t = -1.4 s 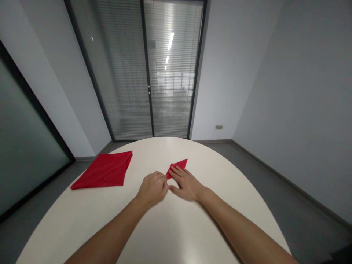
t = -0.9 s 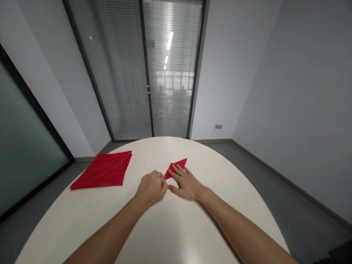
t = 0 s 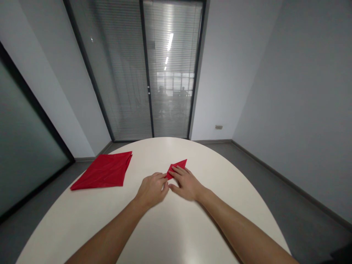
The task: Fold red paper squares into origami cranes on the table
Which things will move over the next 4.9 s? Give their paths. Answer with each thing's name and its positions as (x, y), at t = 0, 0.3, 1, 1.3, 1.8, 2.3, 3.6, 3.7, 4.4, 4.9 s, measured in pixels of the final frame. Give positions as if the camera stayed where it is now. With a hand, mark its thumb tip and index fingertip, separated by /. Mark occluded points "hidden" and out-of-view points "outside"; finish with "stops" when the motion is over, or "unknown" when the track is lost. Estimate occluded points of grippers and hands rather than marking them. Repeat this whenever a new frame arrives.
partly folded red origami paper: (173, 169) (174, 171) (174, 172) (174, 172) (174, 172) (174, 172) (177, 172) (177, 172) (176, 175) (175, 177)
left hand: (166, 183)/(170, 181) (165, 182)/(169, 182) (164, 181)/(167, 181) (164, 181)/(167, 179) (164, 179)/(166, 177) (164, 181)/(170, 176) (169, 184)/(171, 184) (169, 184)/(171, 184) (169, 186)/(172, 186) (166, 178)/(165, 170)
right hand: (170, 186)/(169, 172) (174, 178)/(170, 173) (175, 177)/(173, 178) (177, 177)/(173, 178) (178, 177)/(176, 178) (180, 171)/(179, 170) (182, 169)/(182, 167) (182, 169)/(181, 166) (183, 171)/(178, 167) (181, 173)/(176, 170)

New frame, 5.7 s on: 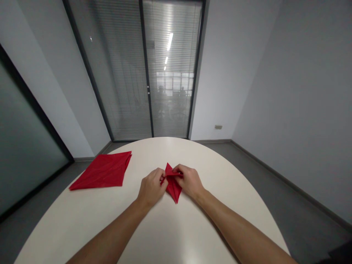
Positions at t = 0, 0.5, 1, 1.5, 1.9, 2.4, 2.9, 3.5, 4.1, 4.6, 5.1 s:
partly folded red origami paper: (172, 182) (168, 181) (166, 181) (163, 183) (171, 178) (172, 177) (167, 177) (167, 177) (170, 174) (170, 174) (168, 177)
left hand: (162, 178)/(164, 179) (158, 175)/(163, 173) (159, 173)/(162, 171) (160, 172)/(161, 171) (172, 186)/(168, 165) (165, 181)/(169, 174) (158, 176)/(162, 171) (158, 177)/(161, 175) (164, 180)/(165, 181) (165, 181)/(167, 179) (164, 176)/(164, 174)
right hand: (178, 176)/(173, 174) (176, 174)/(169, 168) (173, 183)/(168, 169) (170, 192)/(166, 172) (175, 170)/(174, 166) (175, 171)/(174, 169) (177, 181)/(171, 166) (176, 176)/(170, 173) (173, 179)/(172, 169) (174, 178)/(172, 172) (175, 179)/(168, 174)

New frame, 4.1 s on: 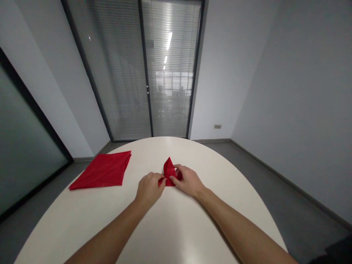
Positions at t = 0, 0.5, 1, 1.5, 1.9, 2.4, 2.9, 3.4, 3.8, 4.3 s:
partly folded red origami paper: (169, 173) (169, 173) (167, 175) (167, 177) (166, 180) (165, 182) (170, 176) (172, 176) stops
left hand: (163, 179)/(165, 179) (165, 180)/(166, 177) (164, 174)/(163, 173) (162, 171)/(164, 167) (163, 172)/(166, 171) (158, 168)/(162, 168) (162, 174)/(160, 169) (166, 180)/(170, 179) (168, 180)/(171, 182) (167, 185)/(174, 179)
right hand: (173, 177)/(172, 168) (173, 177)/(172, 171) (174, 177)/(167, 173) (173, 178)/(166, 175) (171, 179)/(165, 177) (170, 178)/(167, 180) (177, 172)/(175, 172) (180, 173)/(180, 155) (179, 174)/(173, 168) (184, 170)/(179, 166)

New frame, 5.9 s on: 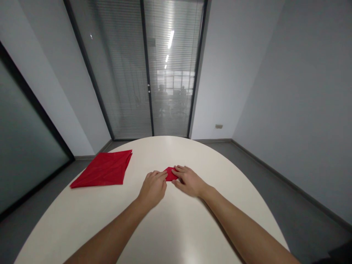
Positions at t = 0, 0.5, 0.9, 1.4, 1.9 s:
right hand: (173, 182)/(170, 171) (172, 190)/(169, 169) (173, 187)/(170, 170) (176, 183)/(170, 177) (174, 179)/(171, 180)

